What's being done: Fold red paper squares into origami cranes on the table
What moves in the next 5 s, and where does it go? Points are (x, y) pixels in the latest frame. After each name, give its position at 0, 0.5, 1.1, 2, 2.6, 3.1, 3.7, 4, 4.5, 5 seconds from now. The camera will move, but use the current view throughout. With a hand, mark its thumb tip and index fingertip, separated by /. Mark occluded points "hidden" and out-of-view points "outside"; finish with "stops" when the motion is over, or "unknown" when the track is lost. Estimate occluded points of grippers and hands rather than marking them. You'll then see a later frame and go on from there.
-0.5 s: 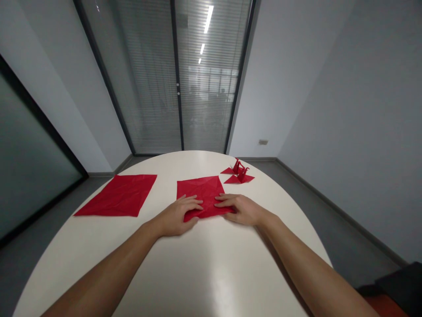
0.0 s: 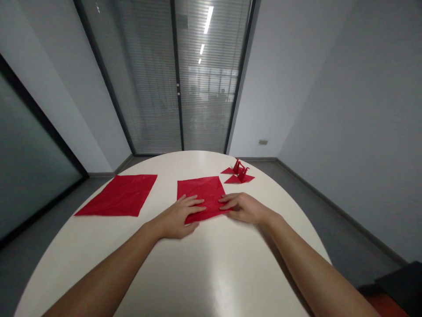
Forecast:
red paper square: (203, 198) (204, 200) (202, 198) (209, 201) (208, 209) (205, 204) (204, 202) (202, 201) stops
left hand: (196, 224)/(207, 209) (195, 225)/(207, 213) (196, 225)/(201, 204) (198, 202)/(200, 187) (204, 218)/(207, 203) (199, 211)/(201, 197) (195, 210)/(200, 193) (201, 209)/(202, 196) (195, 203)/(195, 189) (197, 204)/(199, 194)
right hand: (226, 213)/(218, 211) (230, 214)/(218, 205) (225, 198)/(224, 202) (227, 201)/(228, 181) (207, 212)/(205, 196) (200, 209)/(200, 194) (205, 205)/(210, 187) (202, 211)/(202, 192) stops

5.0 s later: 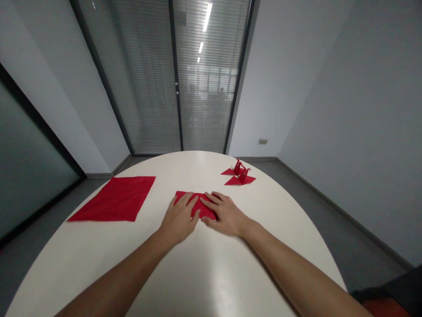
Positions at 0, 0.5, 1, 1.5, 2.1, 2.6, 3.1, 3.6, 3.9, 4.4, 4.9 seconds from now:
left hand: (197, 209)/(199, 198) (198, 211)/(197, 197) (192, 208)/(186, 194) (197, 211)/(195, 195) (192, 208)/(200, 199) (204, 219)/(204, 208) (199, 211)/(201, 208) (198, 208)/(198, 213) (197, 210)/(202, 198) (198, 210)/(204, 203) (198, 210)/(204, 202)
right hand: (203, 220)/(201, 198) (202, 219)/(202, 199) (202, 219)/(201, 199) (200, 222)/(203, 201) (204, 227)/(202, 202) (216, 223)/(208, 216) (214, 221)/(209, 208) (218, 203)/(213, 189) (216, 201)/(214, 188) (200, 222)/(203, 199) (200, 226)/(203, 201)

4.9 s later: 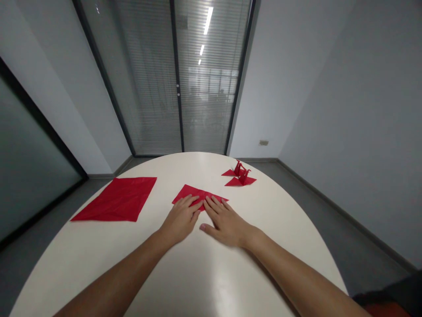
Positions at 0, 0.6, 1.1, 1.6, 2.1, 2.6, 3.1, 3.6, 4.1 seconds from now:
left hand: (199, 210)/(204, 202) (200, 208)/(205, 203) (201, 208)/(204, 207) (200, 206)/(201, 208) (194, 202)/(195, 202) (200, 206)/(202, 208) (201, 208)/(204, 206) (196, 202)/(198, 200) (193, 201)/(199, 199)
right hand: (201, 226)/(203, 201) (211, 210)/(208, 200) (210, 208)/(208, 209) (212, 205)/(213, 207) (225, 198)/(224, 201) (212, 209)/(207, 198) (216, 207)/(206, 202) (215, 201)/(213, 199) (222, 188)/(217, 189)

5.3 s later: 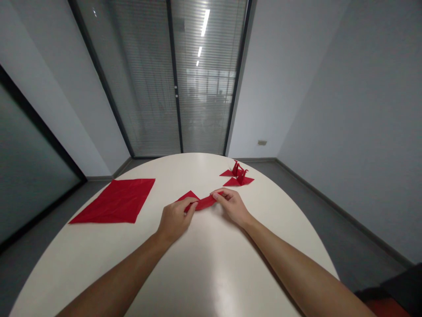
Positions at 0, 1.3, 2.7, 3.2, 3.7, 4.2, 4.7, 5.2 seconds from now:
red paper square: (202, 203) (209, 210) (205, 210) (202, 207) stops
left hand: (195, 203)/(198, 203) (195, 206)/(201, 202) (196, 211)/(201, 201) (197, 210)/(194, 196) (189, 204)/(184, 193) (193, 208)/(193, 197) (197, 210)/(198, 202) (193, 210)/(199, 210)
right hand: (213, 194)/(210, 196) (211, 195)/(210, 193) (212, 204)/(206, 198) (204, 225)/(199, 204) (202, 229)/(197, 206) (202, 230)/(197, 206) (204, 227)/(199, 205) (207, 221)/(200, 213)

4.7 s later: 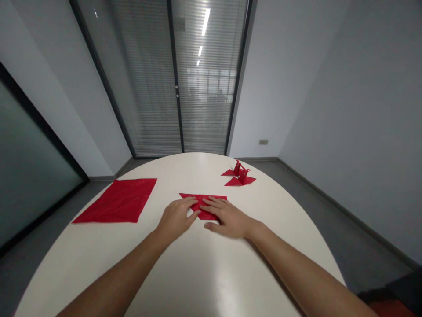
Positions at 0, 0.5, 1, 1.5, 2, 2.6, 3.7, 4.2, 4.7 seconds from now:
left hand: (198, 211)/(199, 202) (194, 210)/(201, 210) (201, 216)/(200, 218) (199, 213)/(200, 216) (198, 213)/(201, 212) (200, 212)/(207, 206) (196, 208)/(192, 195) (193, 207)/(192, 193) (199, 213)/(204, 201)
right hand: (206, 227)/(200, 205) (208, 221)/(201, 213) (210, 217)/(206, 216) (218, 205)/(213, 204) (218, 200)/(214, 192) (206, 215)/(201, 199) (204, 225)/(204, 200) (205, 228)/(203, 201) (203, 226)/(207, 198)

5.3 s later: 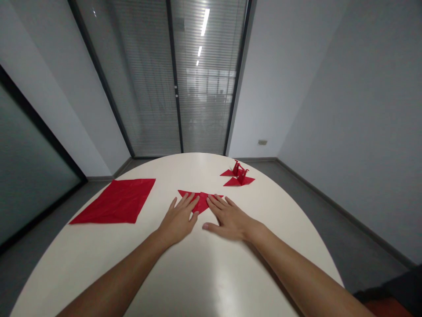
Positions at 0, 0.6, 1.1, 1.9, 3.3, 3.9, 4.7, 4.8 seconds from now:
left hand: (196, 212)/(199, 198) (197, 210)/(197, 209) (194, 215)/(201, 210) (195, 215)/(203, 212) (194, 212)/(200, 208) (194, 209)/(196, 209) (194, 206)/(197, 203) (193, 205)/(196, 202)
right hand: (204, 228)/(206, 200) (208, 221)/(209, 226) (214, 212)/(204, 204) (212, 212)/(205, 205) (211, 213)/(206, 208) (214, 212)/(205, 202) (212, 206)/(207, 198) (214, 205)/(207, 193)

